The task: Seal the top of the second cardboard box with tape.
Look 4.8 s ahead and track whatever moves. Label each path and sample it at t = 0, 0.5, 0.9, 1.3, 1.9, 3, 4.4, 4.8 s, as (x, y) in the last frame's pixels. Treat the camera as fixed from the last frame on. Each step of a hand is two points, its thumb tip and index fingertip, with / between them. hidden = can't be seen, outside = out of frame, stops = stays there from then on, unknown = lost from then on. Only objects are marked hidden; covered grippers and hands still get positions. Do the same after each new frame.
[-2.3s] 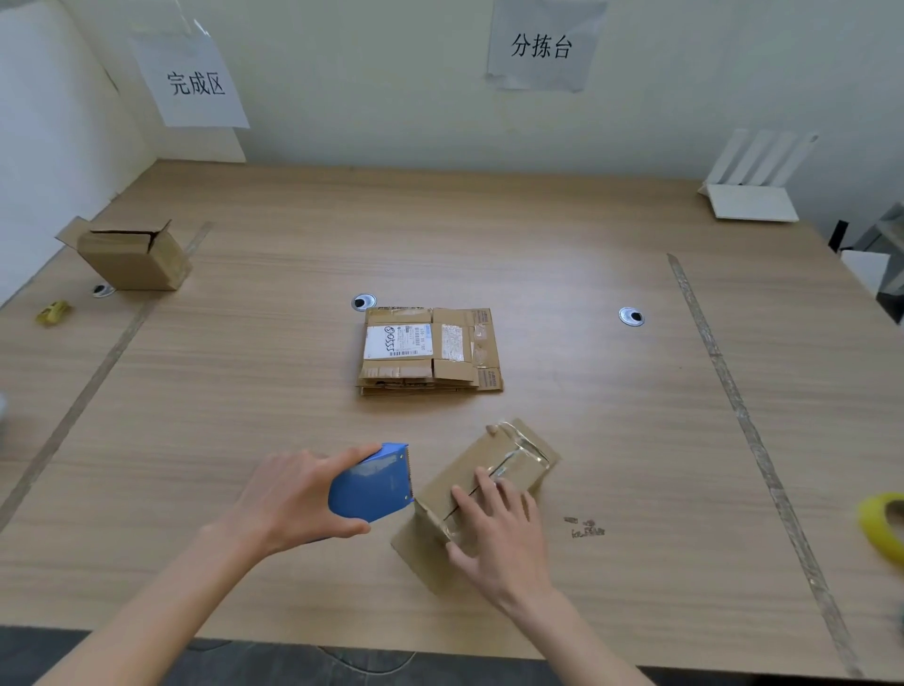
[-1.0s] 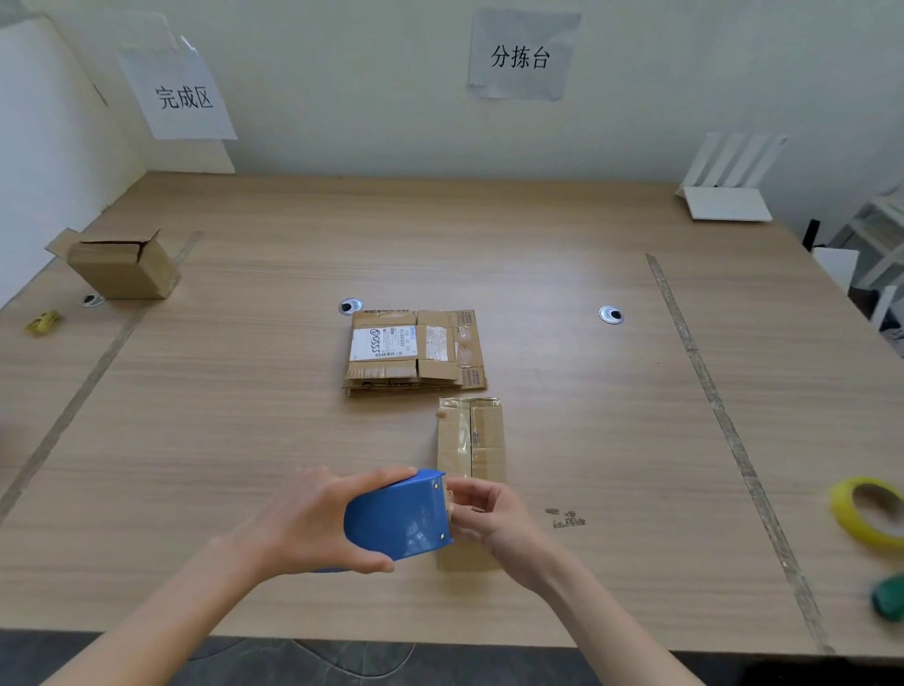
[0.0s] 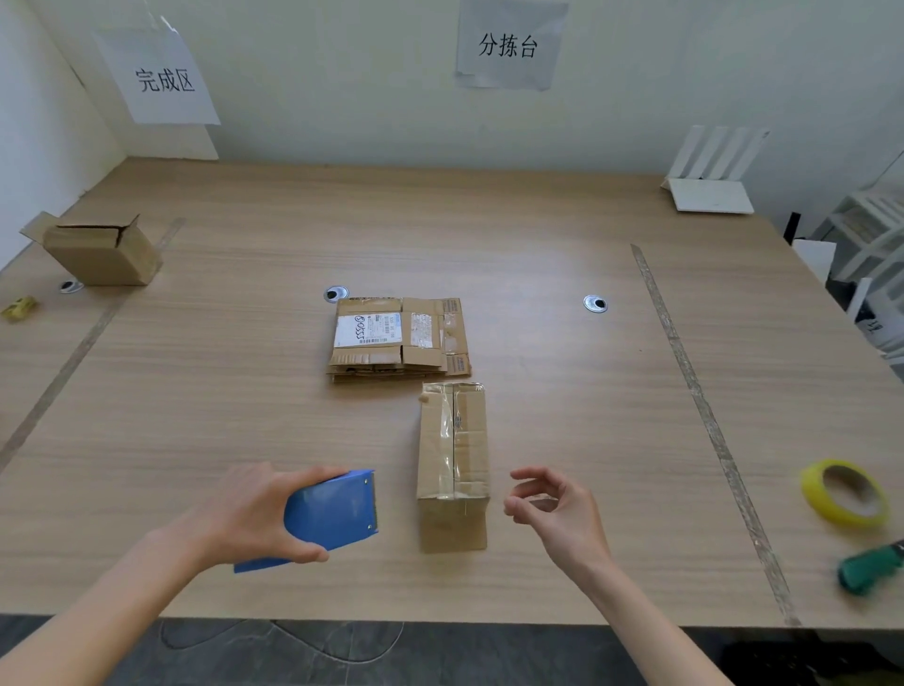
blue tape dispenser: (325, 513) (338, 503) (345, 497) (357, 497) (360, 500) (345, 503) (363, 482) (361, 481)
long brown cardboard box: (453, 464) (453, 464) (453, 464) (453, 464) (441, 450) (440, 449) (456, 451) (456, 450)
left hand: (325, 554)/(356, 472) (339, 536)/(365, 457) (347, 527)/(370, 454) (356, 523)/(378, 458) (360, 525)/(383, 458) (341, 526)/(365, 456) (363, 493)/(368, 462) (363, 503)/(376, 442)
right hand: (508, 502)/(516, 477) (504, 499)/(514, 480) (498, 495)/(507, 480) (493, 487)/(504, 475) (475, 479)/(471, 467) (415, 501)/(418, 500) (417, 492)/(407, 471) (420, 495)/(409, 472)

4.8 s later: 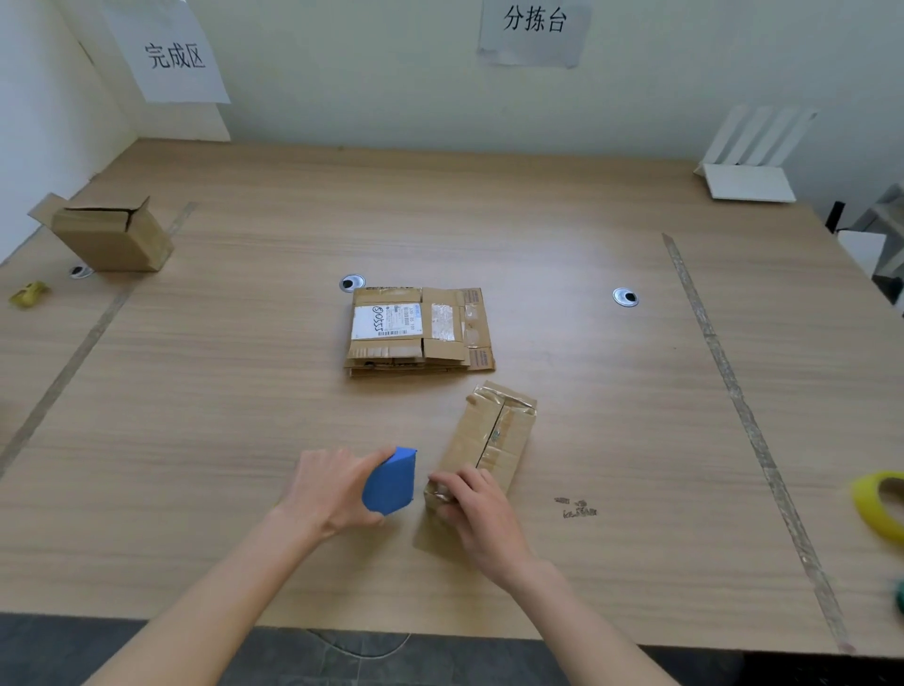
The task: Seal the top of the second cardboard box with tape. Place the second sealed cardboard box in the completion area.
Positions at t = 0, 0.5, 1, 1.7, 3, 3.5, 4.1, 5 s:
blue tape dispenser: (381, 484) (334, 507) (308, 527) (299, 516) stops
long brown cardboard box: (483, 454) (484, 450) (488, 455) (497, 457) (504, 460) (514, 460) (536, 371) (228, 221)
left hand: (384, 509)/(397, 444) (325, 584)/(356, 487) (285, 600)/(329, 512) (449, 509)/(449, 470) (442, 487)/(450, 475) (494, 493)/(475, 451) (490, 362)/(493, 350) (80, 197)/outside
right hand: (444, 501)/(432, 476) (417, 500)/(415, 477) (434, 519)/(427, 481) (459, 524)/(454, 485) (494, 502)/(493, 480) (525, 479)/(544, 451) (557, 422)/(568, 362) (353, 166)/(292, 197)

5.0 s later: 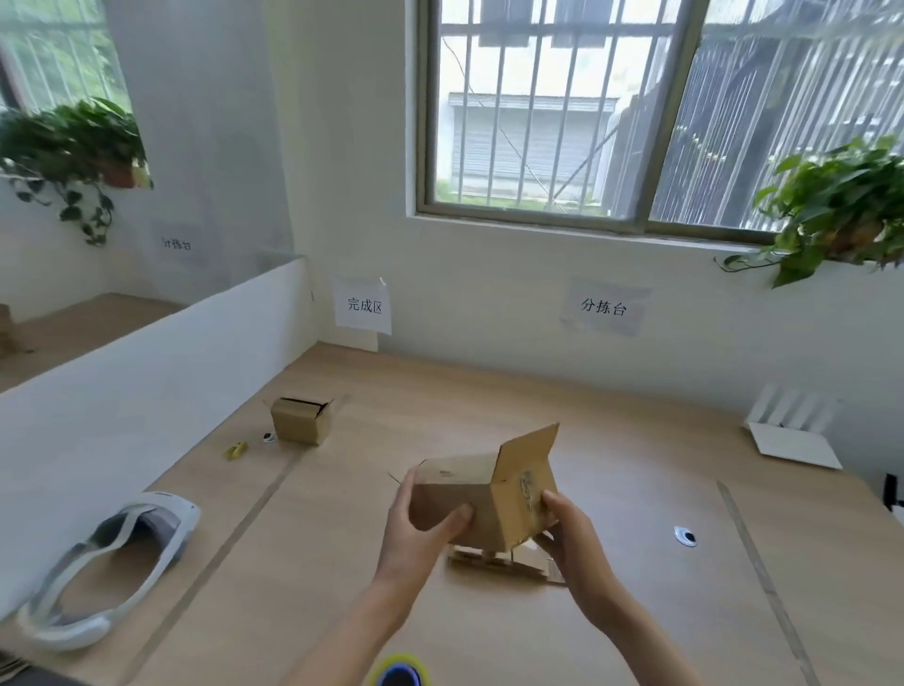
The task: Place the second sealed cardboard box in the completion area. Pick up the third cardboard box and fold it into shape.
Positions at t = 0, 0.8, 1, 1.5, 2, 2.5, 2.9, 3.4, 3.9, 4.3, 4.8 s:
long brown cardboard box: (480, 498) (258, 470) (262, 456) (317, 448) (286, 451) stops
small cardboard box with handwritten label: (492, 560) (492, 560) (492, 560) (492, 560) (492, 560) (492, 560) (492, 560) (492, 560) (492, 560) (500, 533) (498, 544)
left hand: (474, 511)/(437, 462) (226, 473)/(191, 443) (236, 455)/(209, 427) (291, 445)/(276, 424) (267, 451)/(253, 434) (261, 458)/(250, 437) (252, 452)/(242, 433) (362, 470)/(355, 434) (461, 518)/(454, 484) (479, 528)/(463, 497) (490, 529)/(476, 505)
right hand: (543, 489)/(512, 494) (305, 459)/(297, 461) (293, 453)/(293, 450) (338, 451)/(339, 451) (300, 449)/(304, 449) (299, 451)/(308, 446) (306, 459)/(331, 450) (400, 484)/(434, 459) (505, 539)/(533, 520) (515, 542)/(540, 528) (506, 527)/(532, 513)

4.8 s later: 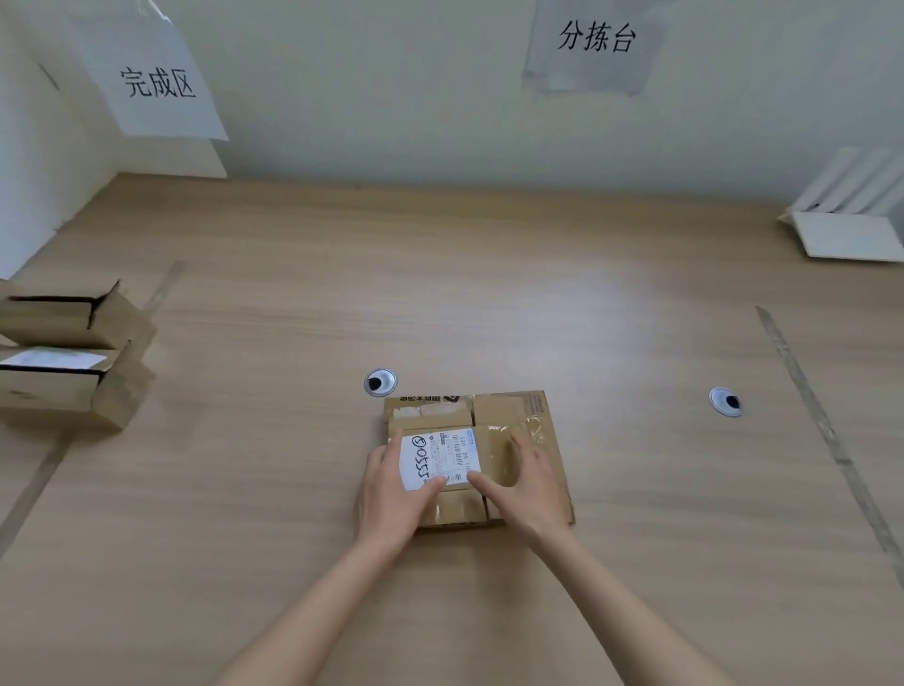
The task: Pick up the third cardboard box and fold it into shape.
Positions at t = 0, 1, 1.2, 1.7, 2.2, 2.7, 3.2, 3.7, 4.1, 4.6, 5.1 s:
small cardboard box with handwritten label: (459, 460) (550, 585) (580, 674) outside outside outside outside outside outside outside outside
left hand: (442, 477)/(415, 435) (541, 643)/(490, 541) outside/(527, 647) outside outside outside outside outside outside outside outside
right hand: (470, 471)/(511, 427) outside/(646, 564) outside/(678, 679) outside outside outside outside outside outside outside outside

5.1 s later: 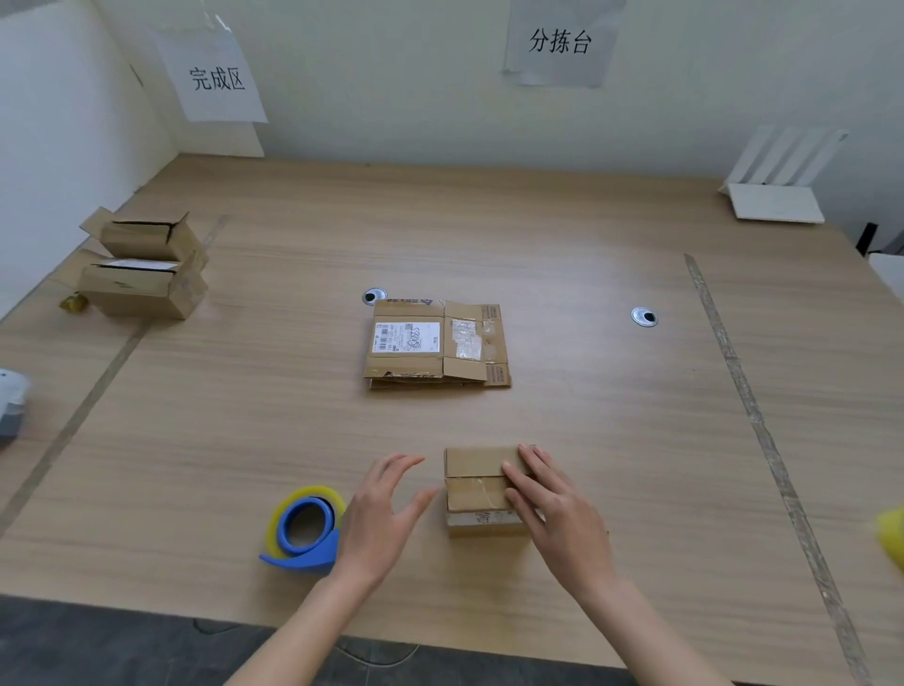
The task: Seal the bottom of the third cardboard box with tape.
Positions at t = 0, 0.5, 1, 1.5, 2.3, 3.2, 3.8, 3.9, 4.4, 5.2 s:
blue tape dispenser: (308, 532) (327, 536) (407, 455) (444, 468) (445, 467) (448, 467) (450, 468) stops
small cardboard box with handwritten label: (486, 491) (484, 490) (490, 489) (508, 492) (518, 495) stops
left hand: (434, 488)/(422, 454) (363, 572)/(346, 503) (431, 488)/(415, 422) (467, 509)/(467, 438) (467, 511)/(470, 439) (467, 507)/(479, 440) (473, 504)/(485, 430) (475, 506)/(487, 431) (471, 501)/(478, 429) (471, 501)/(477, 423)
right hand: (511, 492)/(503, 460) (509, 492)/(503, 461) (507, 490)/(505, 467) (518, 465)/(509, 443) (502, 473)/(492, 438) (547, 465)/(552, 446) (578, 462)/(600, 451) (580, 464)/(601, 453) (553, 477)/(569, 455) (547, 470)/(568, 453)

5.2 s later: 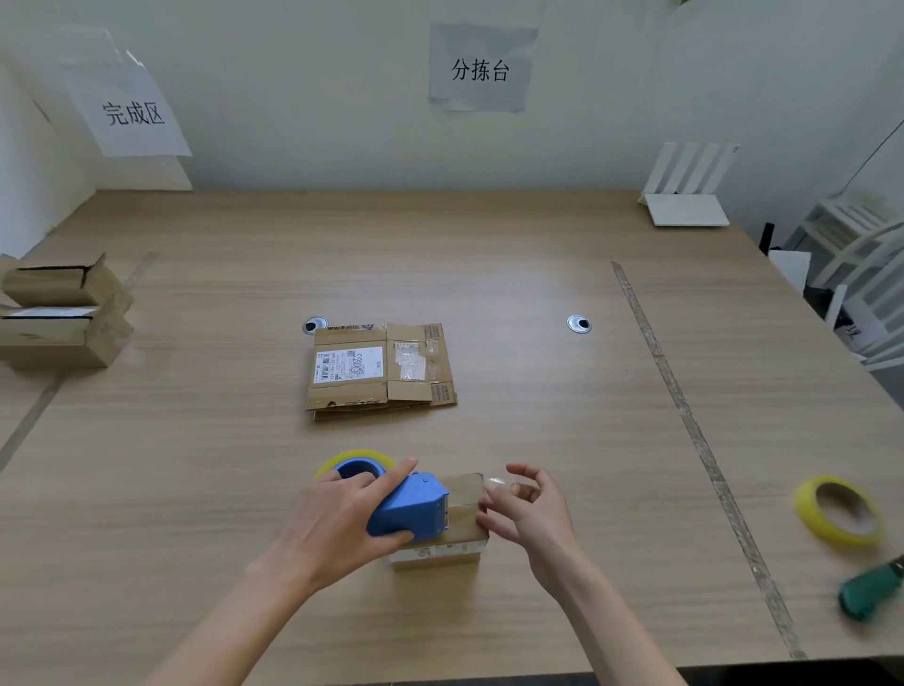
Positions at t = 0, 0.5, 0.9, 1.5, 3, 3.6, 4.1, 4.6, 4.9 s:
blue tape dispenser: (391, 502) (379, 511) (365, 519) (355, 537) (333, 526) (335, 529) (336, 527) (338, 530) (343, 533)
left hand: (410, 528)/(412, 448) (392, 531)/(400, 451) (378, 543)/(390, 463) (368, 549)/(382, 470) (354, 534)/(368, 481) (357, 537)/(365, 488) (360, 538)/(373, 488) stops
right hand: (486, 485)/(506, 466) (483, 492)/(499, 468) (474, 498)/(499, 464) (473, 502)/(492, 469) (479, 497)/(495, 483) (476, 512)/(500, 494) (470, 523)/(489, 511) (481, 519)/(492, 516) (487, 520)/(496, 523)

